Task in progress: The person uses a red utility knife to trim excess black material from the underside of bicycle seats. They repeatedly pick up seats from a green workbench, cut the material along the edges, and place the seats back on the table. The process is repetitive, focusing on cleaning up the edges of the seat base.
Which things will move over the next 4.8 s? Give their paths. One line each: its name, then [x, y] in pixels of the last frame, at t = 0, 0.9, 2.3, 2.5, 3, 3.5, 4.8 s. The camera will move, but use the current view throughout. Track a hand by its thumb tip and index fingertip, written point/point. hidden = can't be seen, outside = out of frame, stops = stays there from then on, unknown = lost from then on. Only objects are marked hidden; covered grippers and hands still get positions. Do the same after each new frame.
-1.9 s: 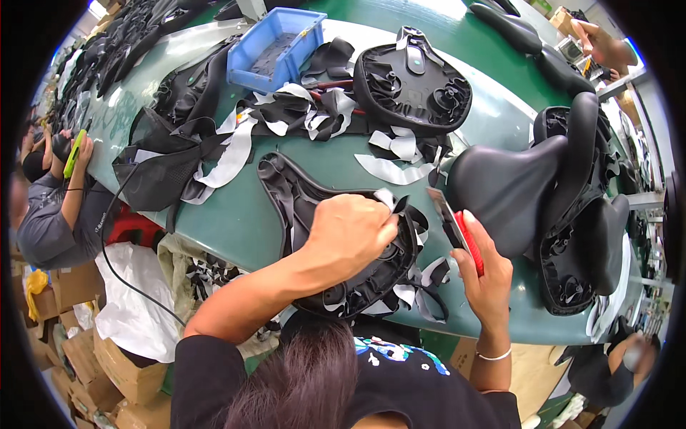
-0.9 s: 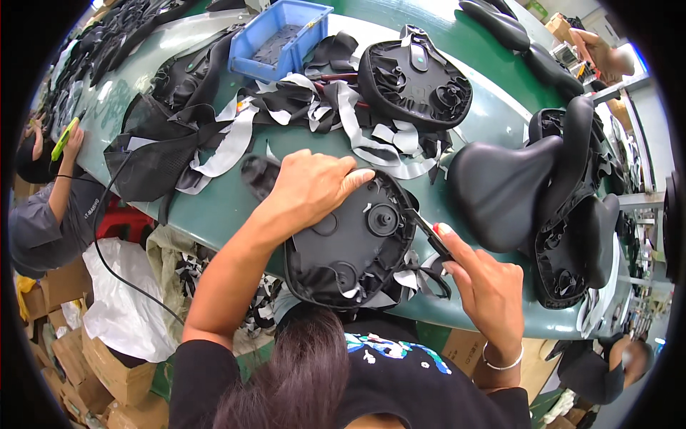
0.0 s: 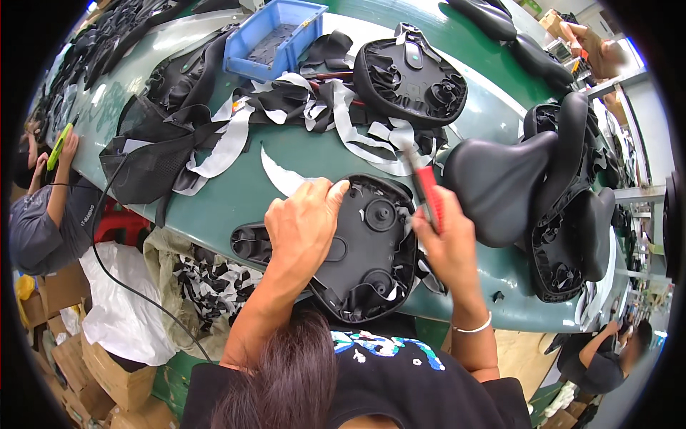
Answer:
red utility knife: [426, 188] [422, 226] [445, 251] [436, 290] [528, 64] [483, 18] outside
black bicycle seat: [343, 247] [337, 254] [369, 250] [367, 256] [362, 121] outside outside
black bicycle seat: [540, 62] [540, 62] [540, 62] [540, 62] [540, 62] [516, 36] [455, 15]
black and white trim strip: hidden [399, 208] [400, 169] [222, 48] hidden hidden hidden
left hand: [345, 185]/[327, 193] [396, 220]/[397, 211] [403, 73]/[393, 111] [204, 70]/[232, 74] [309, 71]/[324, 79] [410, 149]/[406, 129] [394, 120]/[389, 121]
right hand: [416, 219]/[424, 188] [436, 255]/[432, 217] [458, 277]/[457, 239] [433, 308]/[449, 273] [499, 73]/[502, 69] [468, 11]/[473, 13] outside

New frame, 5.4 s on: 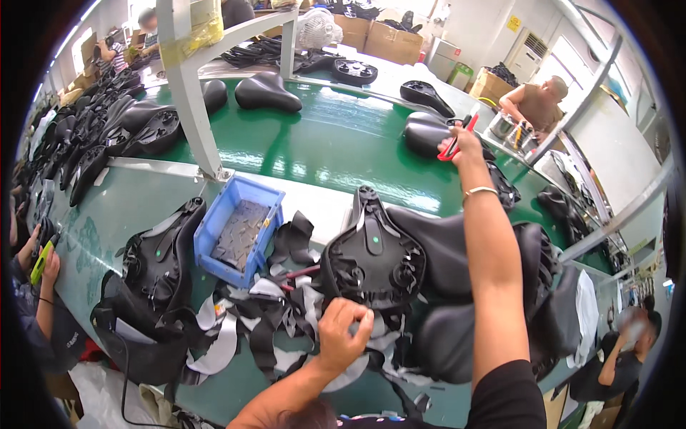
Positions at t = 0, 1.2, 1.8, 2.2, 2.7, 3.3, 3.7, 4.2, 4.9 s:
red utility knife: [459, 136] [364, 426] [416, 384] [441, 404] [437, 354] [406, 412] [443, 376] [388, 395] [400, 330]
black bicycle seat: [429, 134] [342, 370] [342, 394] [338, 418] [347, 413] [347, 408] [324, 377] [324, 387] [359, 410]
left hand: [373, 314]/[369, 317] [300, 361]/[301, 337] [338, 356]/[333, 342] [305, 402]/[295, 386] [337, 400]/[323, 382] [277, 354]/[299, 349] [313, 392]/[307, 364] [319, 407]/[290, 382] [367, 406]/[349, 396]
right hand: [463, 128]/[466, 125] [368, 426]/[363, 402] [431, 398]/[414, 385] [416, 420]/[431, 395] [416, 378]/[423, 351] [416, 423]/[414, 403] [436, 382]/[443, 355] [396, 413]/[395, 389] [383, 357]/[386, 327]

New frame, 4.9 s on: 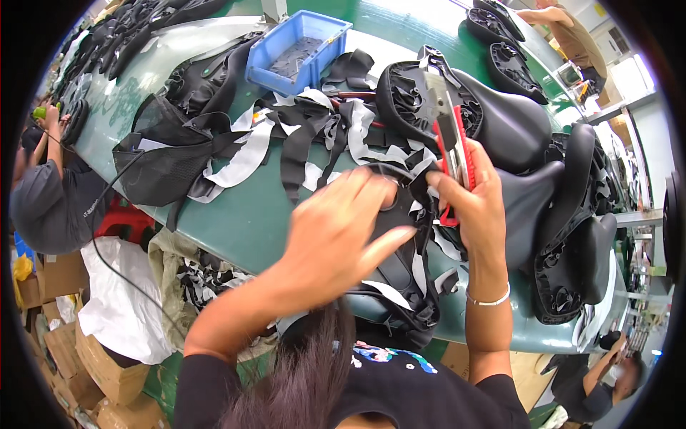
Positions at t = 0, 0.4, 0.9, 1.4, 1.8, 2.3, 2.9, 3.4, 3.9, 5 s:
red utility knife: [452, 150] [441, 214] [449, 240] [494, 23] [464, 26] [489, 56] [450, 228] [446, 222] [462, 275] [428, 269]
black bicycle seat: [386, 241] [368, 254] [367, 250] outside outside outside hidden hidden hidden hidden
black bicycle seat: [493, 28] [493, 28] [493, 28] [493, 28] [458, 7] [419, 6] [365, 209] [353, 213] [347, 246] [361, 249]
left hand: [397, 237]/[379, 218] [412, 201]/[401, 202] [349, 201]/[326, 197] [395, 119]/[390, 114] [394, 150]/[385, 141] [327, 77]/[365, 88] [385, 151]/[379, 148] [360, 154]/[362, 149] [317, 196]/[312, 179] [368, 159]/[366, 177]
right hand: [429, 176]/[437, 146] [461, 245]/[454, 202] [439, 267]/[446, 248] [480, 18]/[483, 20] [459, 21]/[468, 26] [473, 65]/[472, 61] [462, 251]/[453, 221] [467, 245]/[449, 214] [434, 289]/[455, 253] [435, 292]/[441, 254]

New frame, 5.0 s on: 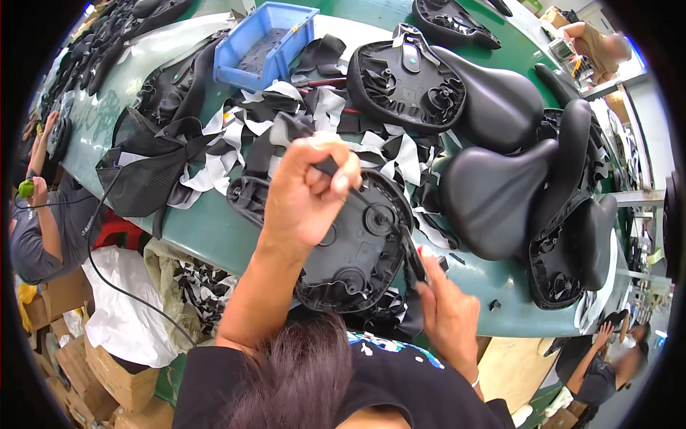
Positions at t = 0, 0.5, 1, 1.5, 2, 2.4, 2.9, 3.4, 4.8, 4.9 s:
red utility knife: [416, 261] [423, 203] [441, 244] [449, 292] [522, 36] [453, 23] [447, 172] [433, 236] [427, 255] [430, 222]
black bicycle seat: [345, 241] [341, 201] [376, 260] [376, 260] [341, 185] [355, 9] stops
black bicycle seat: [452, 21] [452, 21] [452, 21] [452, 21] [452, 21] outside [359, 187] [346, 213] [347, 241] [352, 234]
black and white trim strip: [332, 172] [330, 143] [139, 150] hidden hidden hidden hidden hidden hidden hidden
black and white trim strip: hidden hidden hidden hidden hidden hidden hidden hidden [329, 149] [389, 176]
left hand: [335, 151]/[335, 170] [297, 109]/[324, 126] [158, 154]/[165, 182] [270, 41]/[285, 53] [315, 126]/[315, 128] [328, 69]/[337, 77] [338, 129]/[352, 126] [349, 155]/[343, 137] [350, 138]/[363, 155] [387, 173]/[385, 160]
right hand: [424, 284]/[428, 245] [441, 236]/[424, 199] [461, 269]/[448, 232] [443, 310]/[455, 274] [495, 38]/[503, 42] [435, 19]/[442, 26] [442, 187]/[445, 158] [442, 264]/[436, 229] [428, 280]/[435, 240] [434, 251]/[438, 212]

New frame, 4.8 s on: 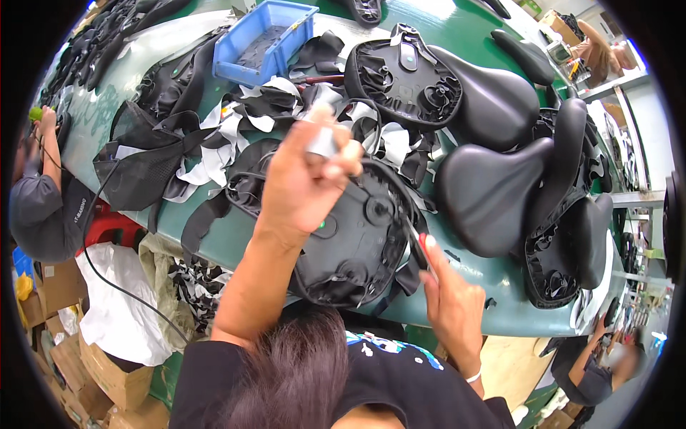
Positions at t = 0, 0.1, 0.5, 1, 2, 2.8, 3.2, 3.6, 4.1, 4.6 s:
red utility knife: [422, 252] [426, 219] [431, 196] [465, 226] [471, 294] [548, 74] [532, 55] outside [369, 282] [437, 213]
black bicycle seat: [343, 236] [347, 230] [352, 205] [384, 236] [370, 226] outside outside outside outside hidden
black bicycle seat: [524, 57] [524, 57] [524, 57] [524, 57] [524, 57] [524, 57] outside outside [340, 186] [340, 192]
black and white trim strip: [327, 142] [386, 171] [341, 143] hidden hidden hidden hidden hidden hidden hidden
left hand: [348, 131]/[360, 149] [384, 168]/[382, 155] [306, 108]/[332, 124] [225, 176]/[216, 158] [386, 298]/[351, 238] [425, 197]/[421, 189] [420, 190]/[419, 186] [418, 162]/[419, 158] [304, 122]/[326, 116] [353, 139]/[353, 126]
right hand: [424, 278]/[431, 237] [429, 249]/[434, 209] [443, 227]/[433, 195] [469, 249]/[459, 213] [444, 302]/[469, 275] [534, 50]/[537, 58] [524, 43]/[525, 42] outside [396, 275]/[381, 258] [442, 238]/[422, 204]

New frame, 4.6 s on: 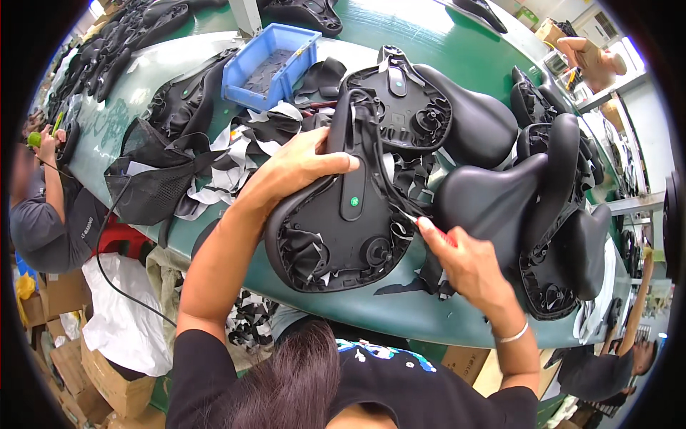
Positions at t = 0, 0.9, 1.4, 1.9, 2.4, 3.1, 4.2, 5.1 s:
red utility knife: [434, 231] [447, 211] [419, 261] [458, 245] [415, 220] [418, 316] [482, 87] [426, 268]
black bicycle seat: [343, 212] [344, 261] [341, 261] [337, 215] [336, 202] [338, 249] outside outside
black bicycle seat: [533, 99] [533, 99] [533, 99] [533, 99] [533, 99] [533, 99] [493, 74] [352, 214]
left hand: [354, 164]/[354, 150] [357, 239]/[351, 201] [368, 184]/[357, 208] [323, 209]/[322, 173] [318, 202]/[315, 168] [358, 307]/[314, 252] [418, 216]/[416, 210] [338, 164]/[340, 151]
right hand: [440, 254]/[419, 223] [419, 232]/[439, 193] [427, 284]/[427, 250] [450, 255]/[468, 224] [428, 250]/[421, 213] [410, 312]/[432, 279] [483, 73]/[485, 79] [414, 280]/[426, 244]

